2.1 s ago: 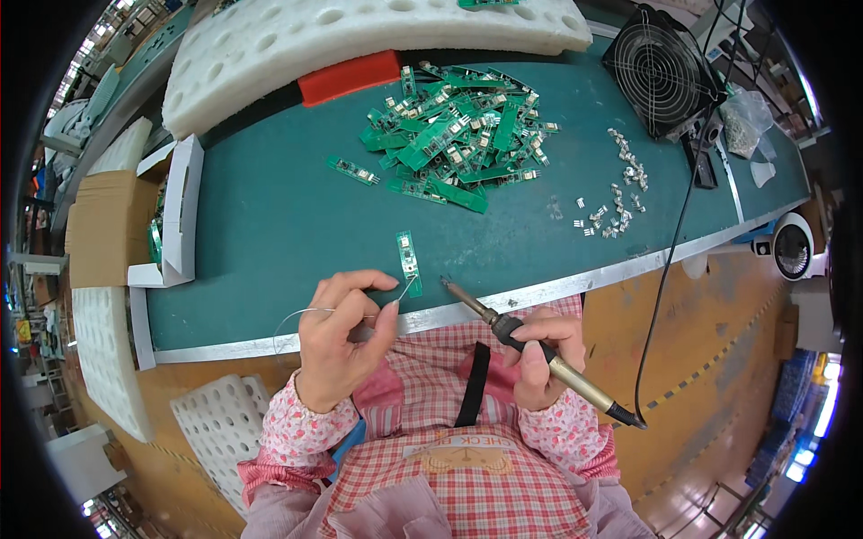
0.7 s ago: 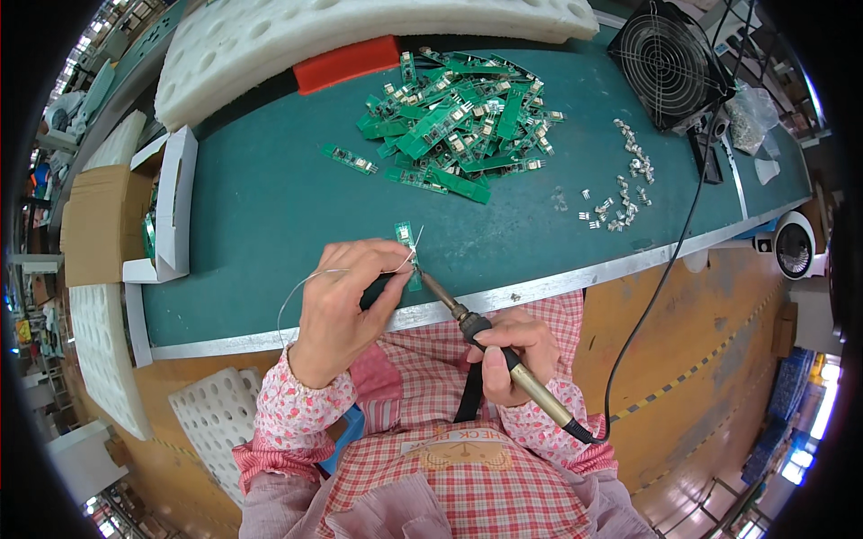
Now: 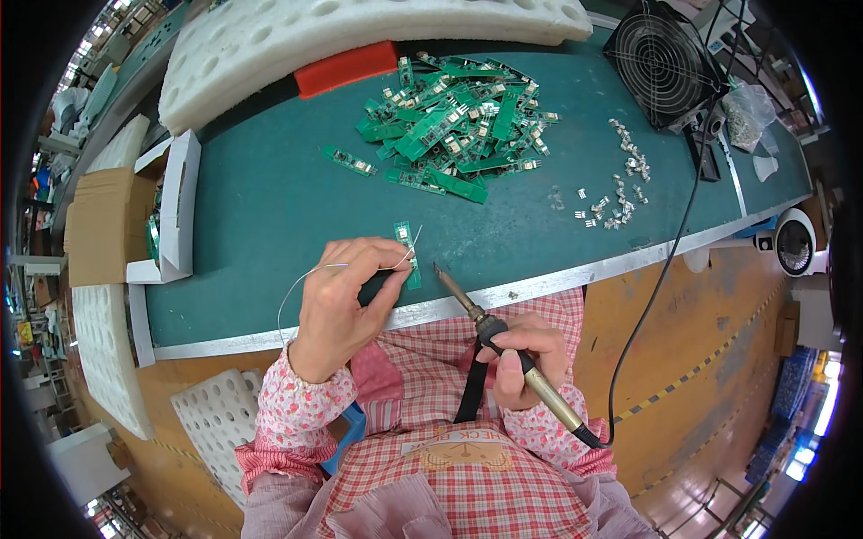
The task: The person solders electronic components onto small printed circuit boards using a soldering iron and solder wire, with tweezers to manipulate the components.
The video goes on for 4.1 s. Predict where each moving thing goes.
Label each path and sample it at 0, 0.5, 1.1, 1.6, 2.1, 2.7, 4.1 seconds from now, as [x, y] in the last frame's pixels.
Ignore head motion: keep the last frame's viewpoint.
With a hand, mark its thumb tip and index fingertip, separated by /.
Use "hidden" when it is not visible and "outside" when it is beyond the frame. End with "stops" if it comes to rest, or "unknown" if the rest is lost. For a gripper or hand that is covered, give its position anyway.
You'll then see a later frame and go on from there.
soldering iron: [510, 350] [565, 360] [523, 337] [494, 341] [481, 349] [479, 353] [608, 215]
solder wire: [330, 265] [333, 234] [341, 276] [327, 274] [333, 268] [335, 244] [331, 253]
small green circuit board: [407, 253] [408, 261] [414, 263] [413, 269] [412, 264] [412, 272] [407, 270]
left hand: [396, 273]/[401, 266] [386, 267]/[401, 246] [402, 279]/[386, 272] [391, 287]/[378, 296] [400, 289]/[390, 291] [398, 276]/[402, 256] [392, 276]/[389, 252]
right hand: [502, 355]/[504, 334] [560, 367]/[562, 349] [497, 334]/[515, 316] [470, 339]/[487, 325] [457, 347]/[473, 335] [454, 348]/[472, 336] [587, 217]/[596, 200]

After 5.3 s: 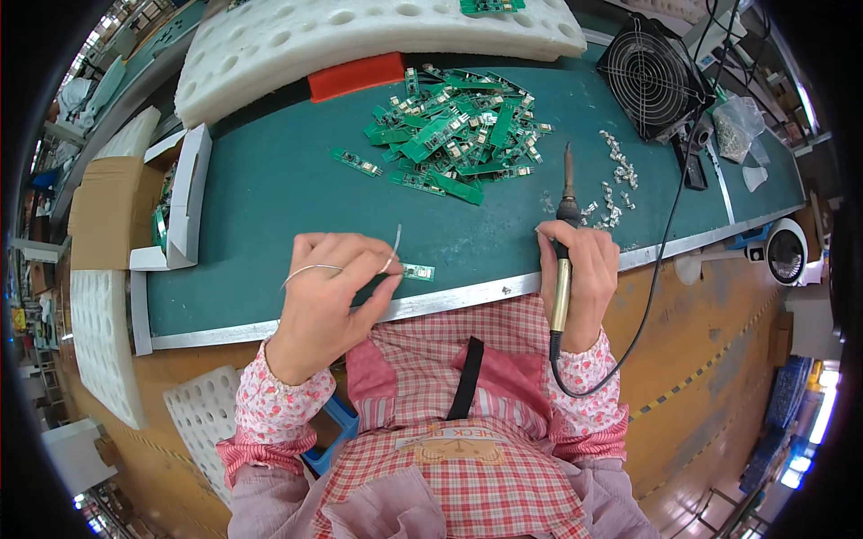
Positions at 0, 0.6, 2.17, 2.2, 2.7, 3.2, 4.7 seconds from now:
soldering iron: [565, 240] [555, 226] [556, 270] [557, 269] [561, 272] [560, 274] [575, 310]
solder wire: [324, 267] [359, 251] [398, 248] [398, 248] [400, 253] [400, 255] [408, 274]
small green circuit board: [410, 271] [410, 274] [462, 280] [463, 280] [466, 286] [467, 288] [481, 310]
left hand: [388, 277]/[387, 270] [410, 283]/[411, 267] [482, 285]/[480, 265] [483, 287]/[483, 267] [488, 293]/[485, 272] [489, 296]/[487, 274] [496, 321]/[501, 297]
right hand: [548, 239]/[551, 228] [532, 231]/[538, 212] [504, 279]/[530, 247] [505, 280]/[531, 247] [508, 283]/[535, 252] [510, 286]/[536, 254] [520, 310]/[557, 298]

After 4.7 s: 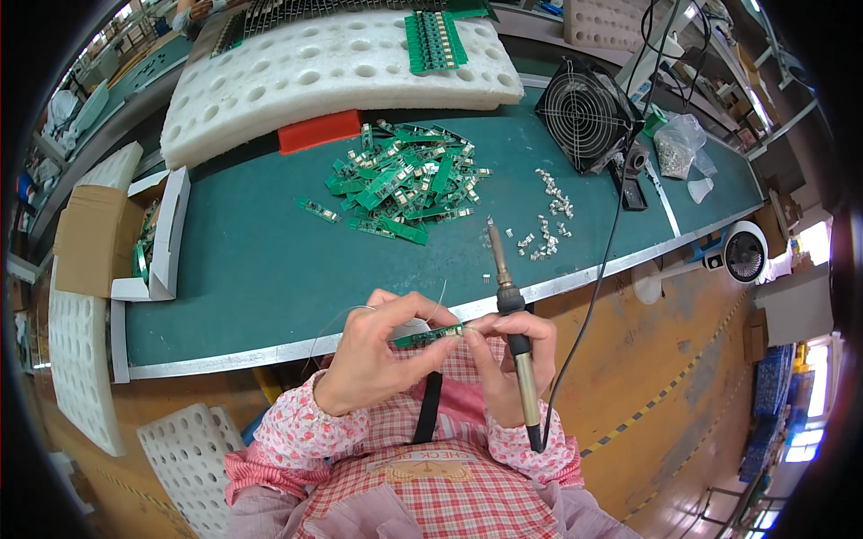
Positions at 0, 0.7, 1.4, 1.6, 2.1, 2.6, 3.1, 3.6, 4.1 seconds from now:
soldering iron: [516, 330] [504, 327] [485, 331] [507, 324] [526, 370] [518, 373] [513, 376] [515, 375] [542, 353]
solder wire: [364, 309] [396, 279] [360, 322] [342, 323] [356, 328] [355, 329] [358, 329] stops
small green circuit board: [429, 336] [425, 314] [422, 295] stops
left hand: [445, 346]/[447, 324] [439, 314]/[448, 308] [415, 358]/[404, 349] [402, 338]/[391, 347] [415, 333]/[401, 344] [414, 335]/[400, 347] [417, 333]/[403, 346] stops
right hand: [466, 336]/[497, 321] [472, 323]/[489, 309] [446, 342]/[458, 333] [477, 329]/[496, 308] [516, 365]/[516, 356] [507, 367]/[507, 359] [493, 371]/[499, 364] [496, 371]/[499, 365] [522, 359]/[524, 349]

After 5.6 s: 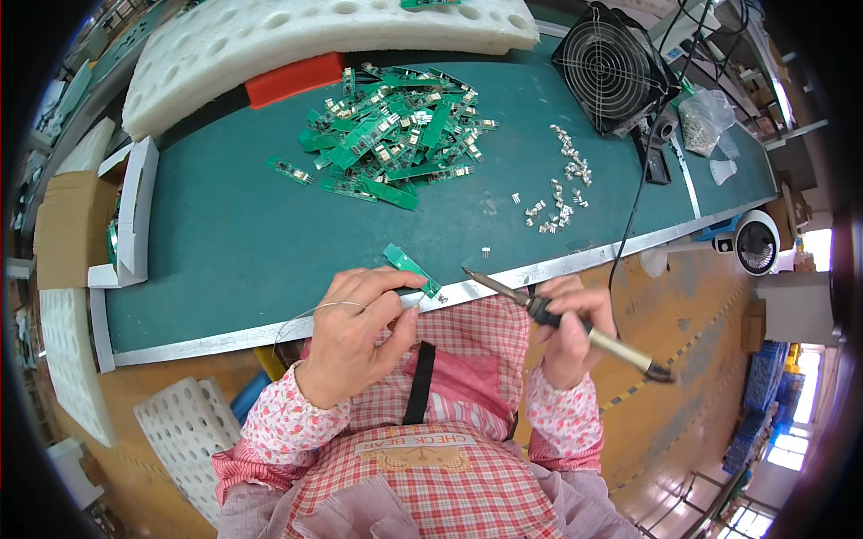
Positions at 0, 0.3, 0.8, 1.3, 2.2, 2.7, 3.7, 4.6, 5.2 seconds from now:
soldering iron: [564, 321] [501, 386] [453, 400] [444, 403] [454, 401] [465, 409] [466, 411] [599, 373] [697, 185]
solder wire: [338, 303] [342, 299] [349, 297] [347, 298] [343, 300] [343, 303] [340, 300] [330, 258] [254, 257]
small green circuit board: [411, 269] [414, 268] [414, 269] [412, 269] [412, 267] [412, 271] [411, 270] [422, 271] [385, 237]
left hand: [408, 312]/[390, 324] [409, 311]/[395, 320] [412, 310]/[399, 317] [413, 308]/[397, 316] [410, 309]/[394, 317] [410, 313]/[395, 319] [406, 306]/[395, 314] [393, 283]/[400, 268] [306, 230]/[299, 220]
right hand: [564, 314]/[554, 303] [487, 374]/[491, 365] [463, 373]/[456, 367] [453, 380]/[447, 370] [452, 382]/[446, 374] [452, 391]/[448, 386] [450, 395]/[449, 385] [565, 354]/[570, 344] [697, 172]/[689, 169]

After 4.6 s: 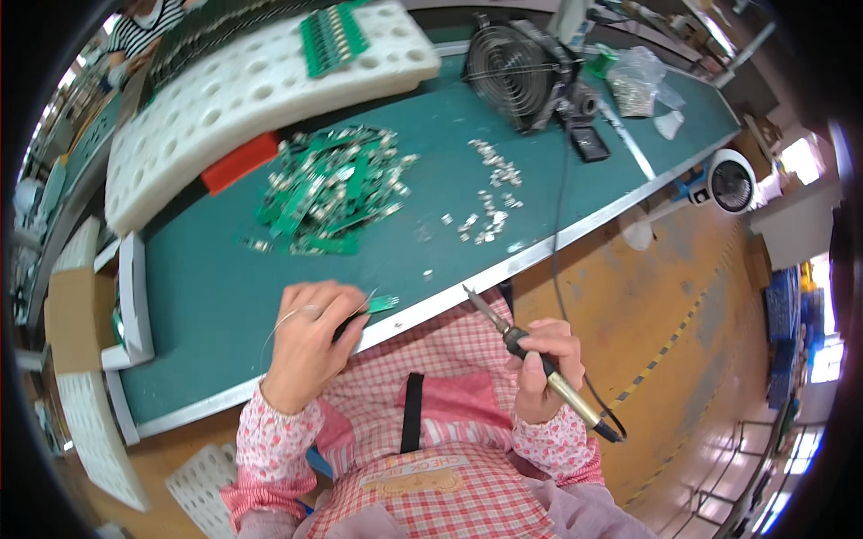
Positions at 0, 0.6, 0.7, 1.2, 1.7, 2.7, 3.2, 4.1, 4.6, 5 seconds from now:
soldering iron: [535, 360] [633, 148] [618, 134] [599, 118] stops
solder wire: [297, 311] [236, 322] [231, 321] [241, 316] [249, 221] [304, 258] [311, 232] hidden hidden [95, 353]
small green circuit board: [374, 306] [331, 284] [331, 284] [331, 284] [331, 284] [331, 284] hidden hidden hidden hidden
large bunch of green circuit boards: [330, 189] [330, 189] [330, 189] [330, 189] [336, 185] [363, 229] [367, 211] [133, 237] [129, 292] [132, 311]
left hand: [356, 322]/[357, 308] [274, 292]/[265, 285] [267, 293]/[265, 290] [297, 289]/[280, 292] [341, 255]/[290, 162] [364, 277]/[352, 206] [363, 248]/[354, 186] [127, 271]/[111, 240] [115, 299]/[108, 286] [110, 316]/[105, 314]
right hand: [525, 351]/[527, 340] [633, 136]/[626, 136] [618, 122]/[611, 124] [614, 170]/[608, 158] [390, 215]/[345, 115] [392, 268]/[356, 180] [379, 249]/[359, 166] [142, 264]/[120, 213] [127, 307]/[112, 262] [133, 306]/[108, 280]

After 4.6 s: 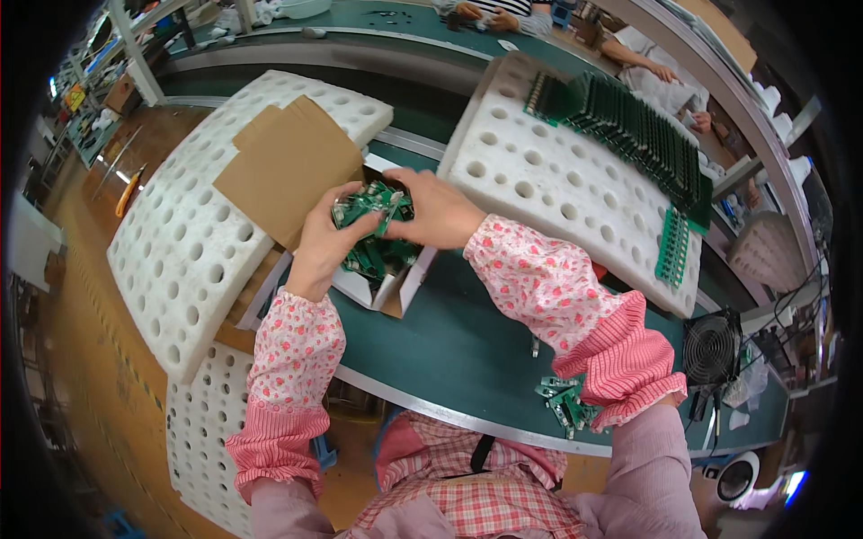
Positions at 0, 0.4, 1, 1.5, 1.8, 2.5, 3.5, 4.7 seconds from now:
solder wire: hidden [300, 228] [443, 310] [543, 288] [503, 263] [516, 348] [363, 230] [441, 286]
large bunch of green circuit boards: [374, 212] [368, 232] stops
small bunch of green circuit boards: [568, 403] [568, 403] [568, 403] [568, 403] [568, 403] [578, 377] [435, 220] hidden
black tweezers: hidden hidden [602, 308] [587, 300] [577, 295] [585, 300] stops
small green circuit board: hidden hidden [498, 243] [498, 243] [498, 243] [498, 243] hidden [490, 300]
left hand: [376, 217]/[366, 188] [362, 228]/[347, 211] [502, 333]/[503, 331] [569, 322]/[570, 313] [538, 297]/[536, 293] [540, 396]/[571, 352] [419, 252]/[414, 218] [486, 316]/[486, 292]
right hand: [381, 236]/[388, 175] [391, 245]/[387, 196] [621, 310]/[620, 290] [613, 325]/[616, 286] [608, 344]/[608, 315] [557, 409]/[595, 357] [436, 251]/[444, 219] [528, 402]/[552, 383]

